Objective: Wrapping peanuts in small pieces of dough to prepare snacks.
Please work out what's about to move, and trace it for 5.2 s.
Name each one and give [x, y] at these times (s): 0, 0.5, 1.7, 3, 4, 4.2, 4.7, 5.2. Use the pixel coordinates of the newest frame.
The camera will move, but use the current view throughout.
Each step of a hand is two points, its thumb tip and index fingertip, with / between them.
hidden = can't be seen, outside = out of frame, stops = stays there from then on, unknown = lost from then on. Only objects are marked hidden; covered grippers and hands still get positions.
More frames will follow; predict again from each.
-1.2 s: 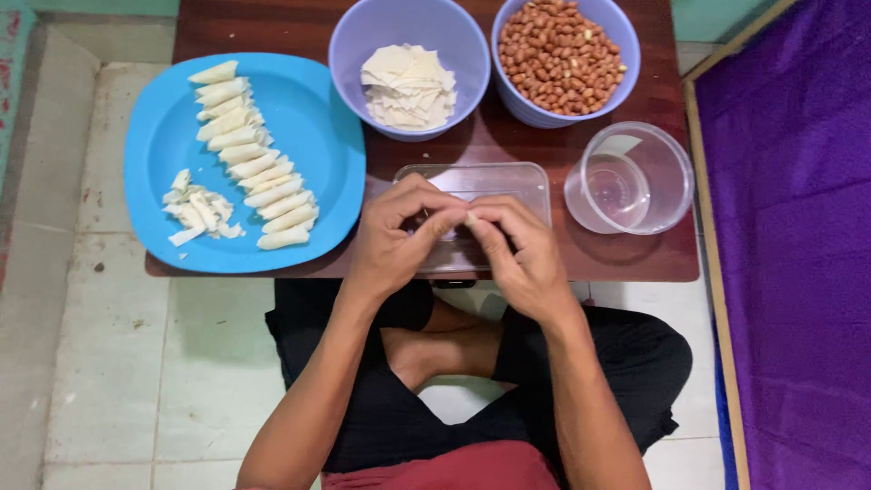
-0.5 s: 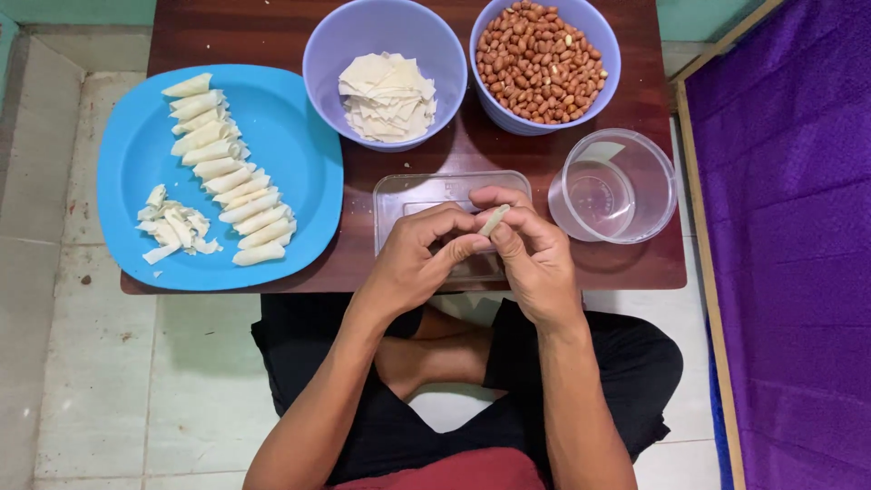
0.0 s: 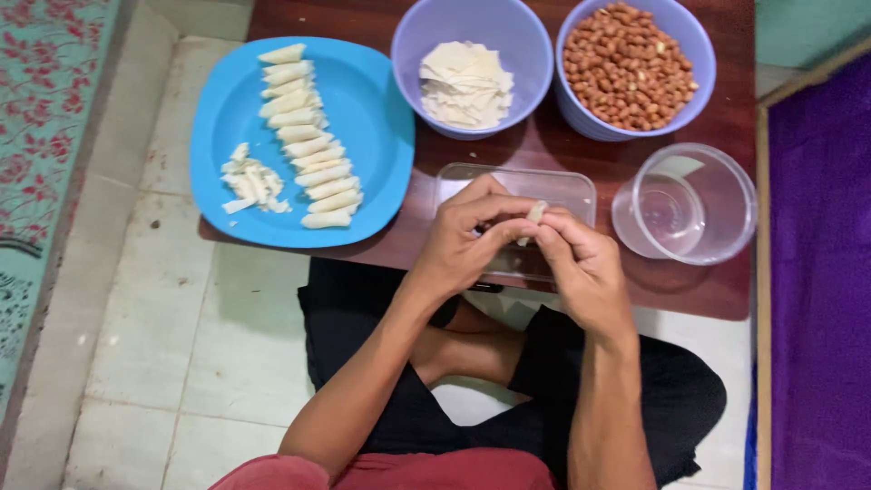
small white dough roll: [533, 218] [529, 219] [517, 220] [526, 219] [264, 110] [246, 70] [275, 88] [289, 86]
left hand: [534, 225]/[540, 203] [534, 230]/[539, 213] [534, 215]/[533, 213] [542, 225]/[541, 210] [254, 112]/[257, 96] [223, 72]/[228, 57] [248, 91]/[259, 89] [247, 77]/[259, 66]
right hand: [539, 226]/[522, 230] [529, 231]/[510, 232] [535, 231]/[539, 220] [540, 229]/[550, 222] [277, 106]/[272, 94] [267, 74]/[265, 58] [291, 83]/[285, 73] [297, 70]/[283, 53]

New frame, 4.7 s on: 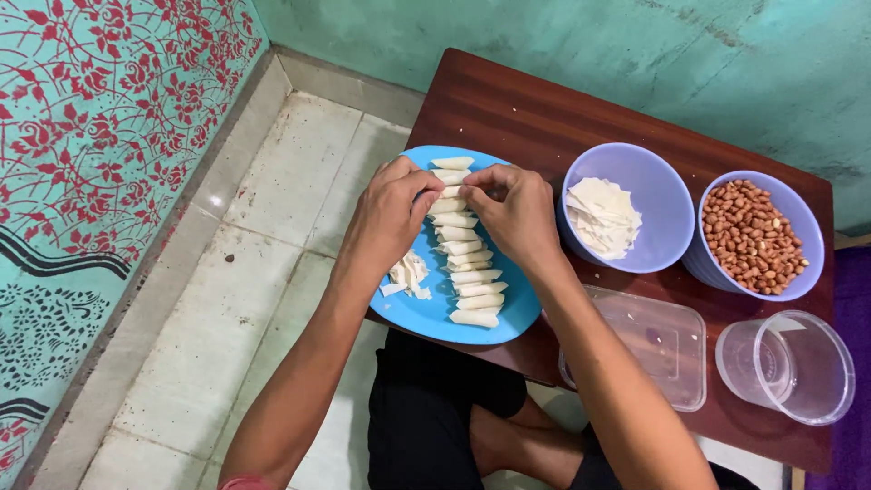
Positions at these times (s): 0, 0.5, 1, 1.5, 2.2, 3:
left hand: [433, 193]/[441, 192] [452, 189]/[462, 182] [625, 227]/[629, 225] [621, 218]/[620, 219] [612, 227]/[612, 229] [619, 207]/[637, 206]
right hand: [467, 190]/[463, 181] [507, 197]/[500, 182] [664, 269]/[655, 276] [673, 278]/[660, 289] [683, 282]/[666, 288] [684, 282]/[668, 286]

